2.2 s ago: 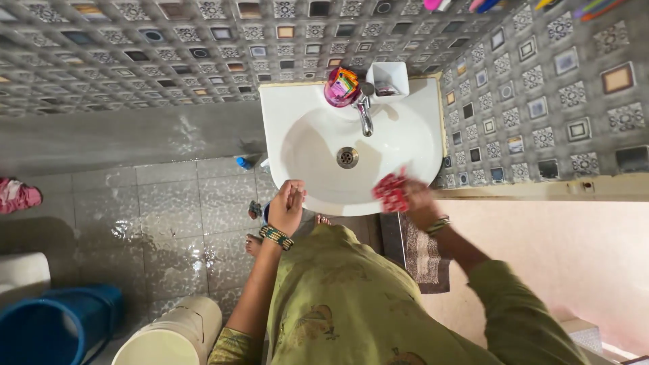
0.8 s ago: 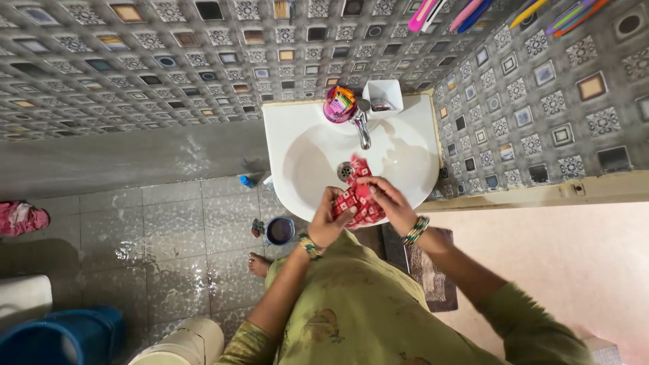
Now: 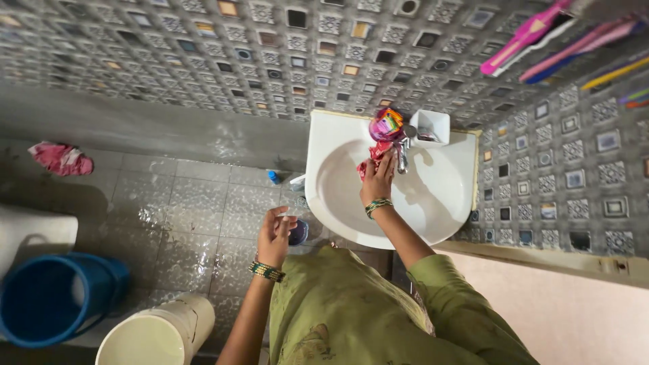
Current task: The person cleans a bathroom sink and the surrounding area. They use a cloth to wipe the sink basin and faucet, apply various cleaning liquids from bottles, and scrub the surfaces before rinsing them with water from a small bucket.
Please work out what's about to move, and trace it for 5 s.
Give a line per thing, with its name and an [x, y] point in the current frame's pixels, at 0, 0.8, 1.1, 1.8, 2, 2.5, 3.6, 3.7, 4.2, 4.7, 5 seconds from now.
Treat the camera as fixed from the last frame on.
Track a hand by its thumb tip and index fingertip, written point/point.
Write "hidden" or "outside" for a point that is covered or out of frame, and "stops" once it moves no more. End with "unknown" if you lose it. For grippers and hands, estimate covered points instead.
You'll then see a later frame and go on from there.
red patterned cloth: [376, 157] [303, 194] [351, 228] [384, 233] [432, 198] [343, 184] [375, 215] [364, 218] [447, 163] [421, 229] [311, 241]
left hand: [288, 218]/[287, 210] [278, 223]/[279, 215] [279, 224]/[281, 216] [305, 215]/[307, 209] [311, 215]/[314, 208] [291, 224]/[291, 217] [310, 205]/[312, 201] [310, 206]/[312, 201] [305, 214]/[308, 208] [257, 231]/[261, 226] [200, 259]/[204, 252]
right hand: [366, 183]/[366, 161] [313, 211]/[304, 187] [363, 231]/[352, 223] [390, 245]/[388, 232] [431, 210]/[437, 195] [341, 197]/[352, 175] [390, 227]/[390, 229] [378, 223]/[378, 223] [449, 176]/[458, 154] [416, 240]/[436, 227] [331, 234]/[346, 224]

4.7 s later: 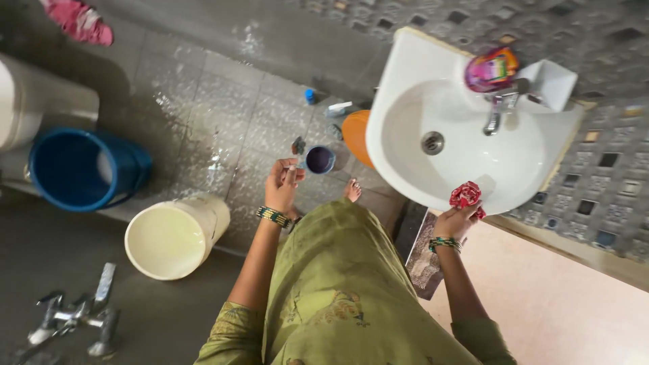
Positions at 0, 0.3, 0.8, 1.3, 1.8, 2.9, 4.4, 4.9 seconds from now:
red patterned cloth: [467, 198] [355, 192] [355, 197] [260, 240] [260, 240] hidden hidden hidden
small blue plastic mug: [319, 160] [319, 160] [319, 160] [319, 160] [319, 160] [319, 160] [215, 131] [205, 133]
left hand: [292, 168]/[296, 163] [227, 186]/[231, 179] [164, 198]/[168, 193] [135, 286]/[134, 285] [241, 309]/[245, 307] [269, 193]/[272, 192] [232, 140]/[224, 133] [219, 145]/[212, 144]
right hand: [454, 207]/[481, 198] [376, 188]/[394, 179] [345, 200]/[377, 186] [287, 176]/[303, 151] [284, 196]/[272, 188] [365, 118]/[369, 114] [248, 136]/[245, 131] [281, 154]/[278, 148]

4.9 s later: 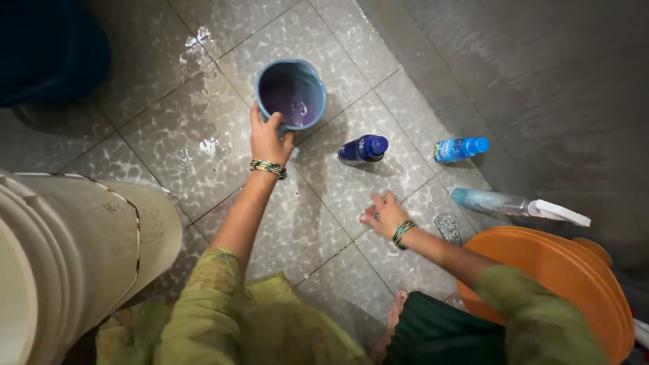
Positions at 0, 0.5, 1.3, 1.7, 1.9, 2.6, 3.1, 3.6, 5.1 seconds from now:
small blue plastic mug: [291, 94] [268, 127] [268, 127] [268, 127] [268, 127] [268, 127] [309, 109] outside outside
dark blue bottle with purple label: [363, 150] [363, 150] [404, 150] [430, 188] [426, 170] [416, 188] [383, 155] [355, 111] [412, 131]
light blue Comfort bottle: [460, 149] [460, 149] [460, 149] [460, 149] [460, 149] [460, 149] [460, 149] [460, 149] [436, 159]
left hand: [292, 132]/[282, 121] [375, 173]/[365, 138] [427, 168]/[410, 125] [409, 209]/[414, 179] [344, 130]/[372, 135] [324, 123]/[300, 122] [352, 118]/[344, 120] outside [6, 209]/[11, 206]
right hand: [371, 215]/[372, 200] [387, 178]/[397, 148] [423, 104]/[441, 109] [496, 118]/[500, 131] [513, 139]/[512, 154] [461, 155]/[459, 167] [374, 128]/[382, 127] [357, 89]/[368, 85] [433, 163]/[442, 150]

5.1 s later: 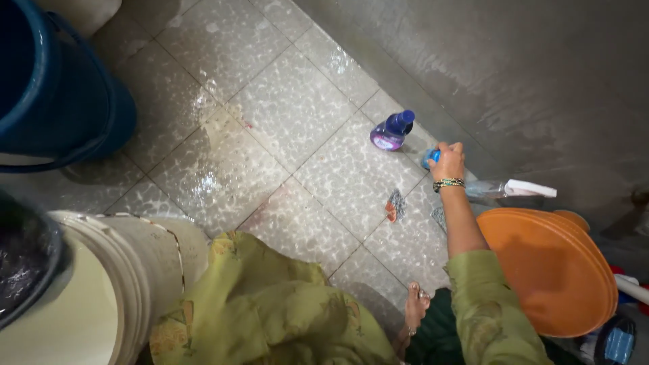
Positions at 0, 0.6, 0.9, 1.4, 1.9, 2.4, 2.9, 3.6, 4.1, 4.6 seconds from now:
small blue plastic mug: [25, 259] [320, 127] [307, 132] [309, 143] [309, 143] [309, 143] [303, 145] [362, 109] [367, 79] [302, 154]
dark blue bottle with purple label: [391, 132] [391, 132] [391, 132] [391, 132] [391, 132] [391, 132] [391, 132] [391, 132] [391, 132] [407, 116]
light blue Comfort bottle: [432, 158] [404, 154] [375, 150] [413, 174] [400, 199] [394, 198] [395, 168] [410, 155] [408, 153] [439, 132]
left hand: [76, 233]/[77, 232] [300, 114]/[285, 112] [291, 142]/[283, 149] [412, 202]/[415, 169] [418, 196]/[413, 179] [369, 168]/[377, 181] [287, 152]/[279, 163] [333, 107]/[328, 135] [379, 90]/[366, 94] [288, 172]/[281, 177]
right hand: [430, 162]/[436, 149] [350, 146]/[351, 132] [383, 149]/[382, 132] [421, 180]/[419, 161] [425, 169]/[428, 178] [391, 207]/[407, 201] [399, 179]/[407, 162] [411, 131]/[411, 121] [396, 131]/[404, 116] [423, 123]/[423, 99]

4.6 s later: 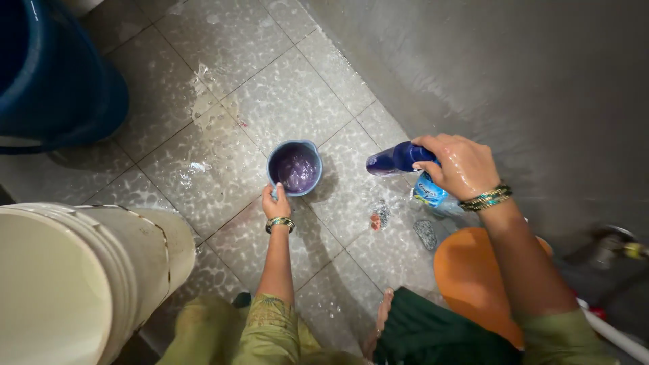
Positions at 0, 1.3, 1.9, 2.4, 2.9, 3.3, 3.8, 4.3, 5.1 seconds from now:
small blue plastic mug: [295, 168] [287, 181] stops
left hand: [279, 183]/[272, 187] [266, 211]/[265, 237] [350, 289]/[396, 324] unknown

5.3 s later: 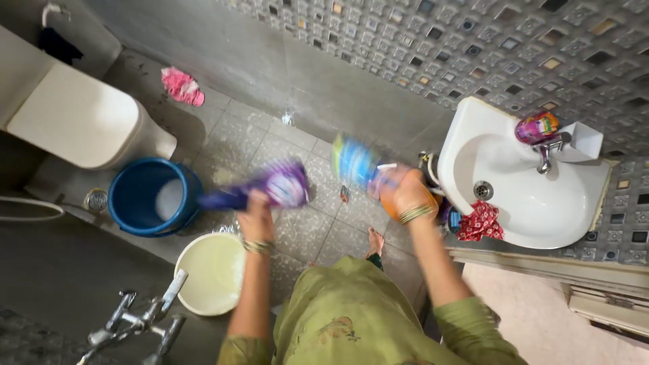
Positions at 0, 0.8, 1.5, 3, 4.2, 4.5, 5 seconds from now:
dark blue bottle with purple label: [259, 191] [303, 183] [350, 189] [516, 124] [639, 147] [633, 163] outside
light blue Comfort bottle: [360, 164] [393, 197] [515, 196] outside outside stops
left hand: [264, 201]/[255, 193] [298, 186]/[286, 170] [355, 193]/[346, 172] [526, 142]/[520, 106] [549, 127]/[567, 146] [515, 138]/[522, 131] [439, 121]/[436, 116]
right hand: [390, 181]/[392, 177] [391, 196]/[399, 194] [503, 202]/[513, 187] outside outside [647, 152]/outside outside

